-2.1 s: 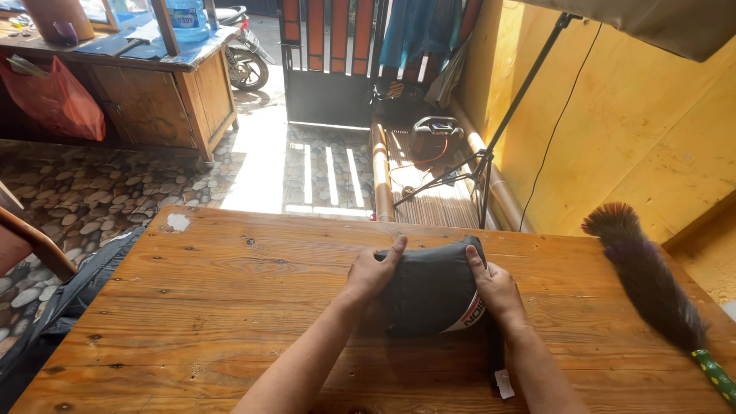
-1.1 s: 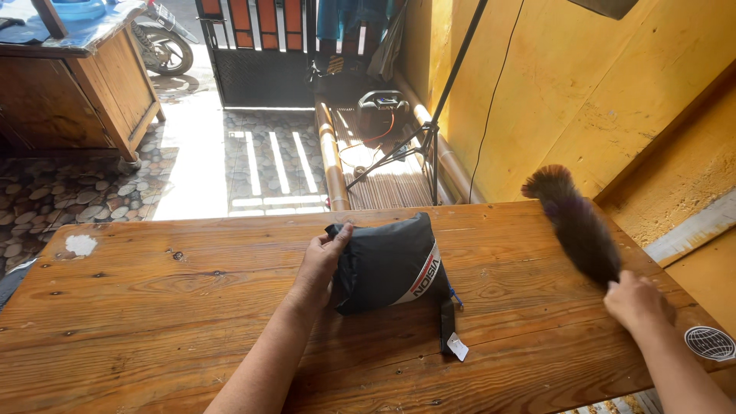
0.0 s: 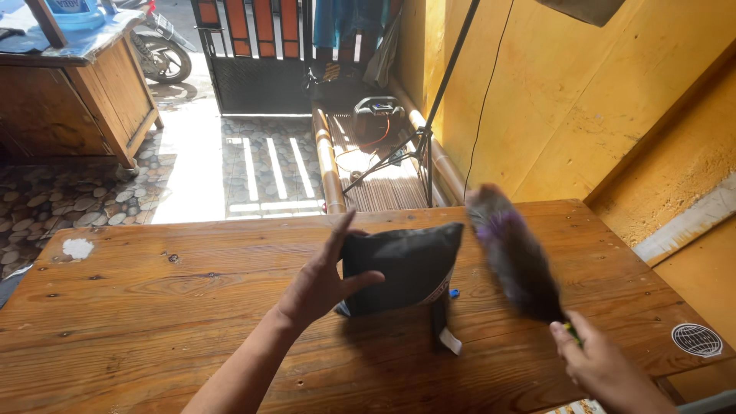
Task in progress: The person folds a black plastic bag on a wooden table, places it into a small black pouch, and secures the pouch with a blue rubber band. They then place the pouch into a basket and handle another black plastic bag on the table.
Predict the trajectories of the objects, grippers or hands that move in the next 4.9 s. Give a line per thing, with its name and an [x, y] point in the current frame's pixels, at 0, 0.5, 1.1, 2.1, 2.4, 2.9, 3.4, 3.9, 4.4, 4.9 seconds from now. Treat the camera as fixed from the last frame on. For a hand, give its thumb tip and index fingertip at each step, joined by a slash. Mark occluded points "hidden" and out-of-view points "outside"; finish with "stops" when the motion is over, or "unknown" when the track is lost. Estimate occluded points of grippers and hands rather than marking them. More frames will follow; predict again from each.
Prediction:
small black pouch with logo: [398, 270] [375, 287] [388, 286] [683, 368] outside outside outside outside hidden hidden
feather duster with green handle: [523, 267] [429, 297] [585, 243] [590, 243] [590, 243] [590, 243] [590, 243] [590, 243] [590, 243] hidden
left hand: [378, 278]/[352, 211] [328, 307]/[352, 295] [355, 326]/[360, 282] [593, 338]/[612, 368] outside outside outside [472, 362]/[461, 345] [161, 406]/[142, 385] [105, 411]/[104, 395]
right hand: [554, 326]/[557, 307] [518, 370]/[502, 346] [612, 289]/[626, 290] outside/[726, 349] outside outside outside [636, 356]/[634, 348] [303, 377]/[310, 327] [210, 378]/[222, 335]

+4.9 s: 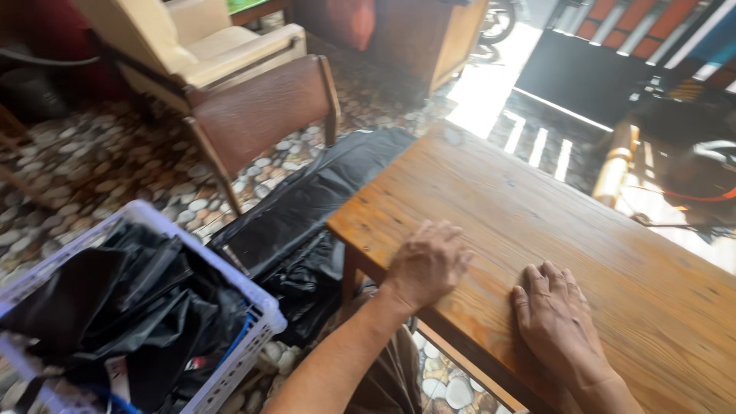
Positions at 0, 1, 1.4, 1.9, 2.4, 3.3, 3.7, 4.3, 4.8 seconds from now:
long folded black plastic bag with white stripe: [313, 195] [313, 195] [313, 195] [321, 169] [320, 161] [231, 236] [250, 165] [584, 281] [586, 288]
left hand: [471, 257]/[464, 246] [259, 227]/[259, 232] [255, 226]/[258, 230] [256, 225]/[264, 235] [261, 191]/[244, 201] unknown
right hand: [515, 292]/[530, 270] [275, 228]/[290, 242] [270, 217]/[289, 231] [289, 221]/[290, 227] [298, 221]/[298, 219] [297, 204]/[306, 200] [366, 144]/[364, 119] outside/[714, 387] outside

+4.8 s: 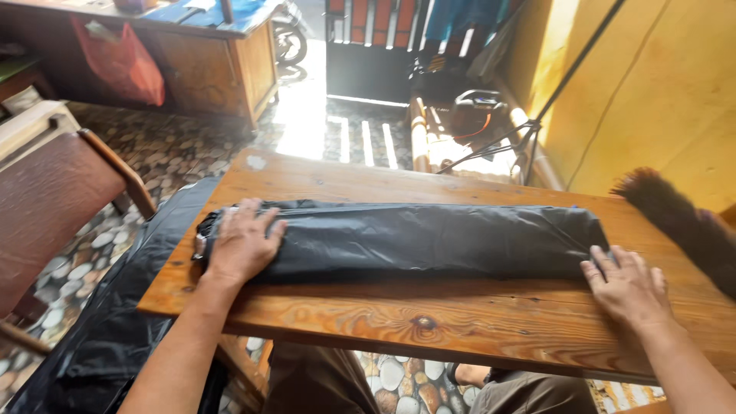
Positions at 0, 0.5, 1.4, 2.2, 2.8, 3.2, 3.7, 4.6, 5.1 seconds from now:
feather duster with green handle: [690, 230] [690, 230] [496, 255] [636, 274] [673, 239] [733, 249] [723, 213] [723, 213] [693, 239]
long folded black plastic bag with white stripe: [414, 241] [431, 238] [432, 233] [431, 233] [430, 237] [421, 237] [425, 241] [474, 197] [461, 235]
left hand: [282, 224]/[275, 210] [253, 221]/[238, 211] [245, 207]/[241, 191] [266, 208]/[258, 199] [267, 219]/[259, 204] [283, 210]/[246, 189] [291, 199]/[284, 206] [291, 213]/[299, 201] [298, 239]/[294, 214]

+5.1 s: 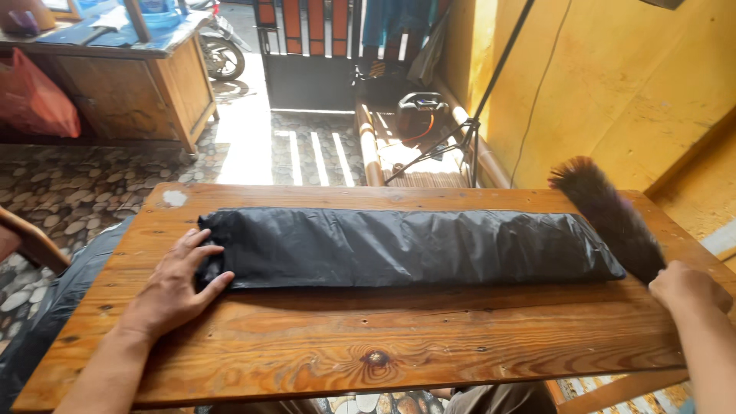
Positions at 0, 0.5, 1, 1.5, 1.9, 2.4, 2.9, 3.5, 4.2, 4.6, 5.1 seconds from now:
feather duster with green handle: [621, 230] [581, 204] [340, 301] [297, 328] [594, 227] [638, 233] [643, 235] [643, 235] [643, 235] [643, 235] [624, 214]
long folded black plastic bag with white stripe: [408, 247] [397, 245] [411, 244] [405, 245] [398, 245] [402, 250] [393, 246] [394, 278] [394, 255] [388, 264] [384, 264]
left hand: [227, 278]/[220, 250] [218, 267]/[214, 242] [218, 268]/[215, 244] [233, 297]/[225, 233] [233, 292]/[230, 248] [213, 290]/[231, 248] [211, 272]/[231, 249] [197, 212]/[194, 216] [236, 197]/[210, 169] [257, 221]/[248, 204] [250, 214]/[242, 202]
right hand: [662, 283]/[672, 279] [578, 257]/[588, 272] [424, 370]/[410, 325] [401, 395]/[379, 335] [615, 270]/[616, 257] [664, 299]/[673, 256] [570, 274]/[543, 240] [593, 227]/[587, 222] [537, 209]/[546, 175] [528, 221]/[529, 205] [632, 247]/[663, 230]

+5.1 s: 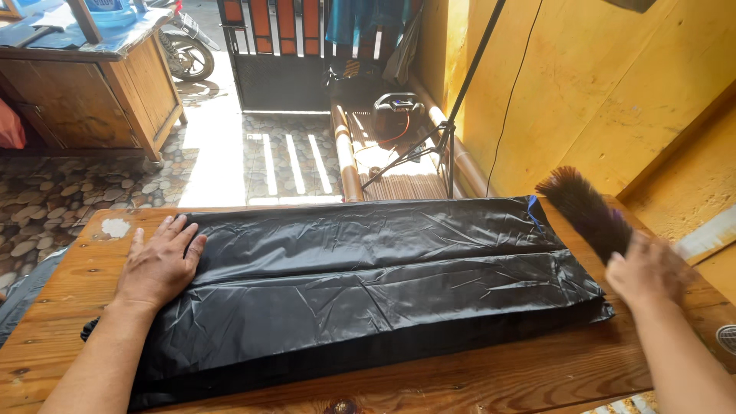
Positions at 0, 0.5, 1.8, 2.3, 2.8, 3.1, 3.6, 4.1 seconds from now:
feather duster with green handle: [598, 225] [616, 244] [460, 313] [547, 304] outside [496, 283] [638, 258] [620, 240]
long folded black plastic bag with white stripe: [357, 285] [368, 274] [369, 271] [371, 275] [382, 271] [369, 274] [369, 275] [367, 284]
left hand: [205, 241]/[197, 226] [254, 358]/[243, 303] [208, 353]/[188, 356] [206, 355]/[182, 358] [194, 372]/[187, 341] [195, 356]/[177, 360] [173, 338]/[146, 319] [174, 278]/[129, 303]
right hand: [607, 255]/[636, 237] [639, 304]/[670, 304] [470, 386]/[489, 341] [562, 382]/[572, 347] outside/[315, 408] [539, 341]/[539, 310] [671, 327]/[689, 320] [566, 253]/[583, 250]

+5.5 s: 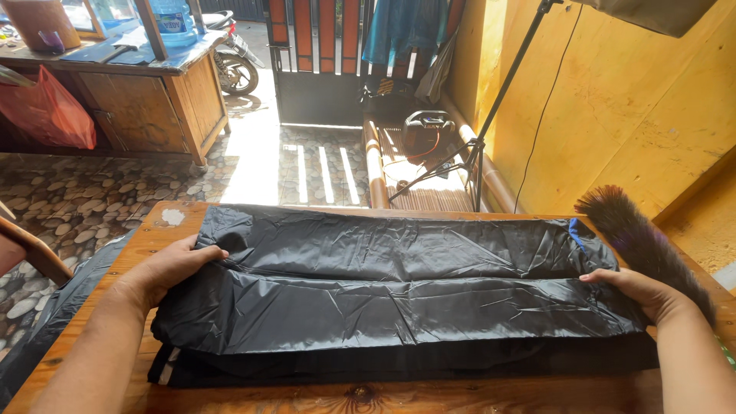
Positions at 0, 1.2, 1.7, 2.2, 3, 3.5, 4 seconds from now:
long folded black plastic bag with white stripe: [403, 287] [398, 303] [404, 181] [393, 276] [388, 286] [392, 286] [406, 283]
left hand: [225, 252]/[227, 256] [209, 296]/[211, 294] [188, 210]/[177, 221] [168, 275]/[204, 259] [345, 266]/[334, 235] [314, 281]/[297, 250] [218, 276]/[209, 250]
right hand: [580, 280]/[577, 279] [587, 292]/[584, 280] [636, 213]/[635, 195] [635, 250]/[619, 244] [449, 268]/[449, 248] [504, 272]/[517, 254] [696, 341]/[735, 340]

